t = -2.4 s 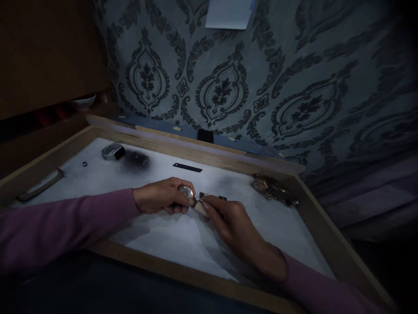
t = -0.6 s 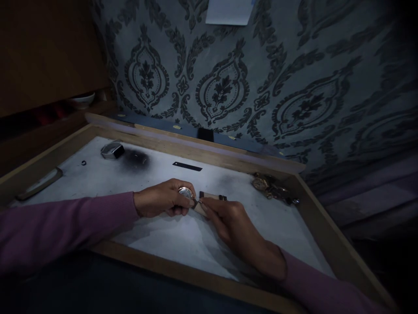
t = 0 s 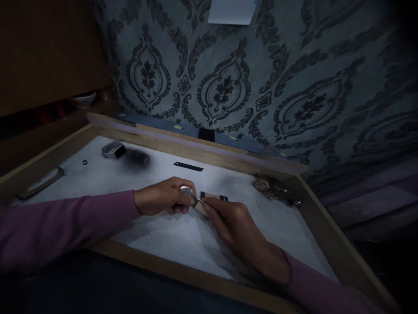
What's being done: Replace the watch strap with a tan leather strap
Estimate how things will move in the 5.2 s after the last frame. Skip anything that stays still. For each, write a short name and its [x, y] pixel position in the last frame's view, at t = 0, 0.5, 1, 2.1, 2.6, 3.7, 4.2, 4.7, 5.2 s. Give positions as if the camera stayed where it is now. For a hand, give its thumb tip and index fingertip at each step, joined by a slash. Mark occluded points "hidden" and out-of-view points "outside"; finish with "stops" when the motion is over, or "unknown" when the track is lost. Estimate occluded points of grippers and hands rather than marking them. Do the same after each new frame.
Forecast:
right hand: [206, 206]/[202, 220] [206, 205]/[200, 217] [205, 204]/[200, 217] [203, 207]/[209, 226] [203, 207]/[209, 225] [204, 207]/[205, 223] [205, 207]/[203, 222] [205, 208]/[202, 222] [206, 208]/[205, 226]

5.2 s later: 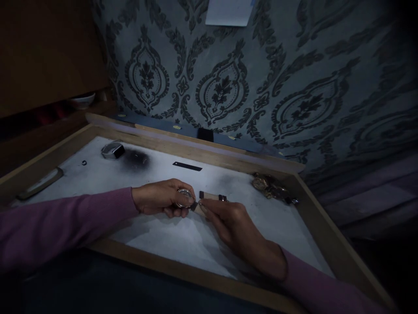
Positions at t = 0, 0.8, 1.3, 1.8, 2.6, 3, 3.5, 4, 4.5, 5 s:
right hand: [204, 207]/[204, 224] [203, 208]/[206, 225] [201, 206]/[204, 224] [202, 205]/[204, 223] [204, 202]/[199, 215] [203, 202]/[199, 215] [202, 203]/[204, 221] [203, 204]/[206, 223] [202, 205]/[209, 224] [204, 205]/[201, 219]

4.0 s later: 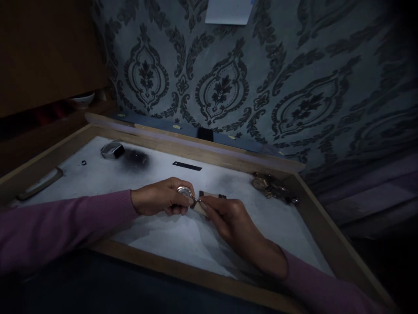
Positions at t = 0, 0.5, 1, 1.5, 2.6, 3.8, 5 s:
tan leather strap piece with dark end: [199, 208] [200, 209] [199, 208] [200, 206] [207, 199] [207, 199] [208, 196]
thin metal spring bar tool: [200, 201] [200, 202] [200, 201] [203, 198] [211, 193] [210, 191] [215, 190]
right hand: [203, 204]/[207, 223] [203, 205]/[209, 224] [205, 205]/[201, 219] [205, 200]/[199, 211] [211, 194]/[208, 206] [207, 192]/[202, 197] [209, 192]/[201, 192]

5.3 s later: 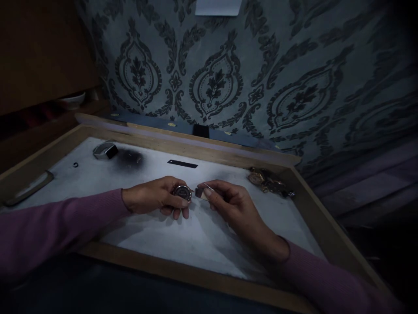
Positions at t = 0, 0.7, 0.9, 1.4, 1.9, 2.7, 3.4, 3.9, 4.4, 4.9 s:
left hand: [193, 206]/[188, 203] [192, 205]/[189, 203] [192, 205]/[189, 203] [193, 204]/[190, 202] [194, 204]/[191, 202] [194, 203]/[190, 203] [197, 200]/[190, 203] stops
right hand: [203, 189]/[194, 189] [201, 191]/[191, 191] [202, 190]/[192, 190] [202, 191]/[191, 190] [202, 191]/[191, 190] [201, 193]/[189, 191] [201, 193]/[193, 194] [200, 195]/[200, 203] [197, 195]/[198, 200] [198, 192]/[198, 198]

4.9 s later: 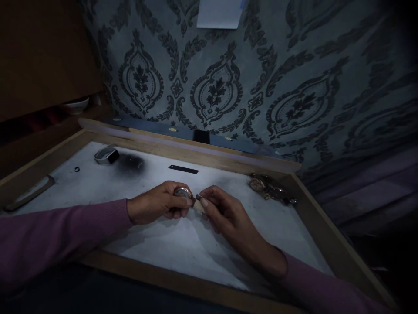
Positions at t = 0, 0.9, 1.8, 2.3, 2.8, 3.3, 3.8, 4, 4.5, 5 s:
tan leather strap piece with dark end: [198, 205] [198, 199] [201, 198] stops
thin metal spring bar tool: [204, 199] [207, 196] [214, 197] [213, 197] [213, 197] [214, 197] [213, 198] [213, 200] [219, 198] [218, 198]
left hand: [197, 204]/[189, 205] [199, 191]/[190, 200] [198, 208]/[196, 204] [198, 209]/[195, 205] [197, 210]/[195, 206] [197, 209]/[195, 205] [198, 209]/[196, 206] [200, 208]/[197, 209] [201, 203]/[193, 203] [201, 205]/[193, 205]
right hand: [199, 200]/[199, 205] [199, 199]/[193, 199] [205, 198]/[197, 197] [206, 199]/[197, 198] [205, 199]/[195, 197] [205, 198]/[196, 198] [203, 199]/[196, 198] [203, 201]/[198, 199] stops

